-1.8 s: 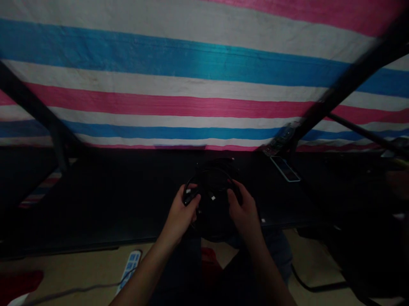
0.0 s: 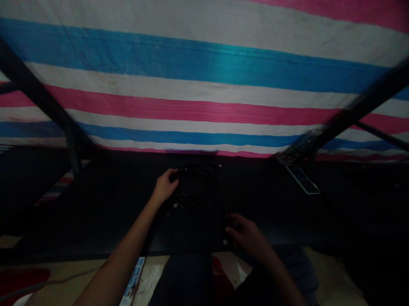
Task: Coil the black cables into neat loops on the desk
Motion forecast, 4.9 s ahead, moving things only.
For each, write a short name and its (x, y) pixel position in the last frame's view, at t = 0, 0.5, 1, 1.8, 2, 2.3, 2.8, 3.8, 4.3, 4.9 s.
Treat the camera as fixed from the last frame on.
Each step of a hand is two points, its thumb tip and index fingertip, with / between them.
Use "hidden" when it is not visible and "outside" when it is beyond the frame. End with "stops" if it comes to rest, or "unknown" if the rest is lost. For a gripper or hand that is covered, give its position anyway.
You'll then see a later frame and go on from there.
coiled black cable: (195, 188) (187, 199) stops
left hand: (179, 180)/(180, 171) (167, 186)/(167, 180) (163, 152)/(164, 158) (170, 157)/(165, 164) (171, 156)/(166, 164) (171, 156)/(167, 165) (168, 157)/(161, 164) (167, 157)/(162, 162) (170, 159)/(164, 164) (171, 159)/(164, 163)
right hand: (228, 226)/(228, 221) (206, 205)/(209, 218) (221, 151)/(217, 157) (207, 157)/(209, 167) (197, 164)/(203, 173) (204, 159)/(205, 171) (231, 150)/(232, 159) (223, 154)/(226, 161) (222, 154)/(223, 162) (217, 154)/(218, 162)

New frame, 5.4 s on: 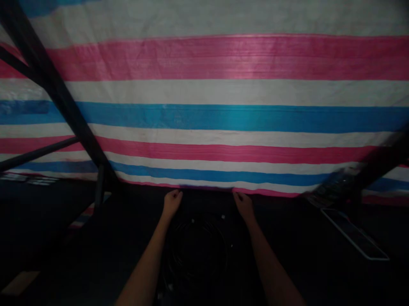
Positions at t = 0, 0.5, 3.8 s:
left hand: (182, 192)/(176, 200) (186, 193)/(180, 199) (187, 187)/(181, 193)

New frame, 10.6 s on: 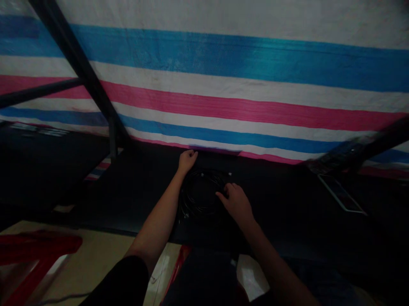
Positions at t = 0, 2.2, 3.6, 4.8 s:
coiled black cable: (203, 195) (217, 184) (212, 192) (207, 192)
right hand: (222, 192)/(226, 193) (239, 159)/(243, 164) (224, 169)/(219, 162) (220, 175)/(222, 169)

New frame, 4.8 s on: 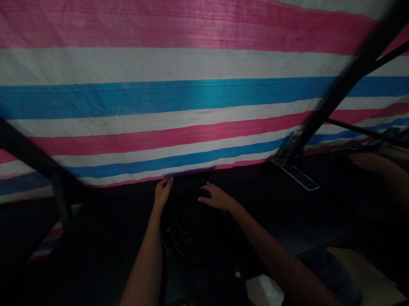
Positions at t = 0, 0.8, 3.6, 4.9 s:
right hand: (201, 199)/(202, 191) (221, 195)/(216, 188) (203, 179)/(198, 181) (201, 181)/(199, 182)

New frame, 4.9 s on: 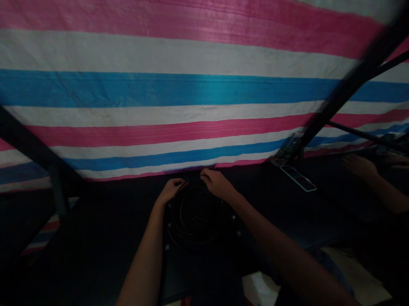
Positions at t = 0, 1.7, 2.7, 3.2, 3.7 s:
coiled black cable: (197, 212) (220, 213) (208, 193) (212, 194) (212, 202)
left hand: (189, 183)/(188, 188) (196, 185)/(194, 180) (190, 169)/(194, 173) (202, 173)/(199, 169) (217, 174)/(211, 182)
right hand: (202, 178)/(200, 179) (263, 170)/(257, 175) (221, 173)/(214, 177) (225, 170)/(219, 172) (216, 178)/(215, 185)

